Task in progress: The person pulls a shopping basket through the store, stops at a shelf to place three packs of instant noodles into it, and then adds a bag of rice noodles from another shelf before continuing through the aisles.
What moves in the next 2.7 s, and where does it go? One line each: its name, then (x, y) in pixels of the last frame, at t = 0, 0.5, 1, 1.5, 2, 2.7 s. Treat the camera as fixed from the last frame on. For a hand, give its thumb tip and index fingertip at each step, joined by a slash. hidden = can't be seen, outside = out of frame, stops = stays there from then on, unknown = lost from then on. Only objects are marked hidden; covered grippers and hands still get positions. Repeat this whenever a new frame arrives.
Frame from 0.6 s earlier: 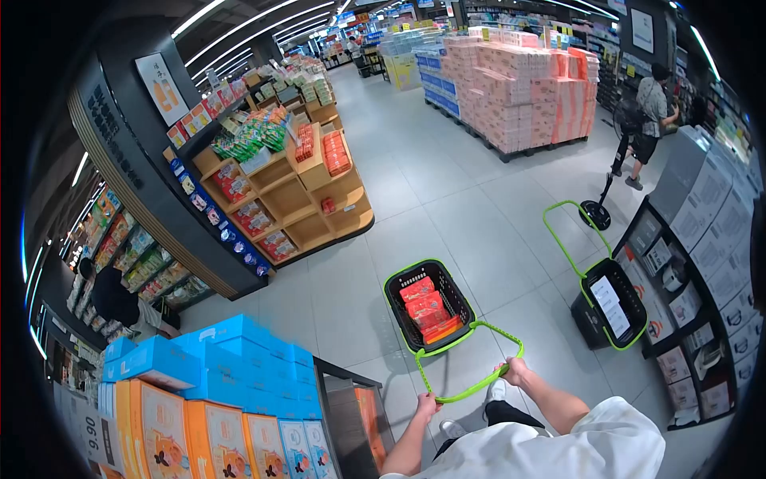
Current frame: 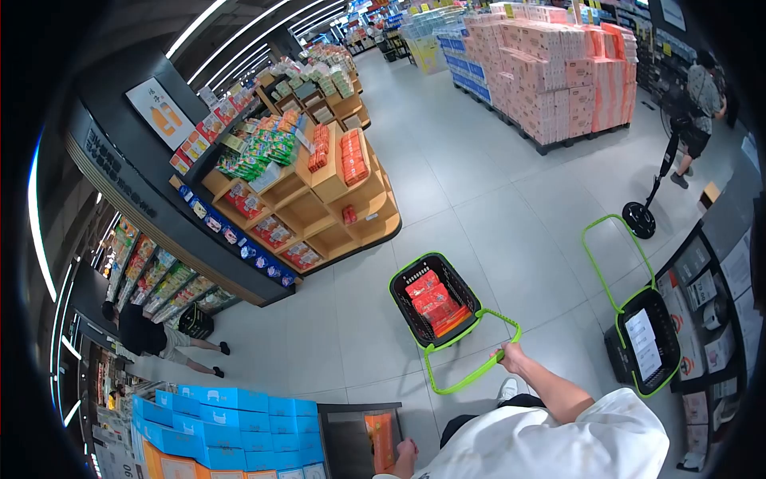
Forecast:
black shopping basket with green handle and red packs: (436, 302) (425, 260) (392, 231) (372, 215) (364, 193) (345, 184)
left hand: (410, 437)/(413, 441) (418, 413)/(421, 416) (401, 350)/(403, 348) (387, 332)/(388, 334) (402, 283)/(400, 285) (400, 271)/(400, 270)
right hand: (502, 345)/(501, 344) (496, 292)/(498, 292) (471, 235)/(476, 235) (441, 193)/(445, 194) (416, 159)/(420, 158) (374, 155)/(378, 155)

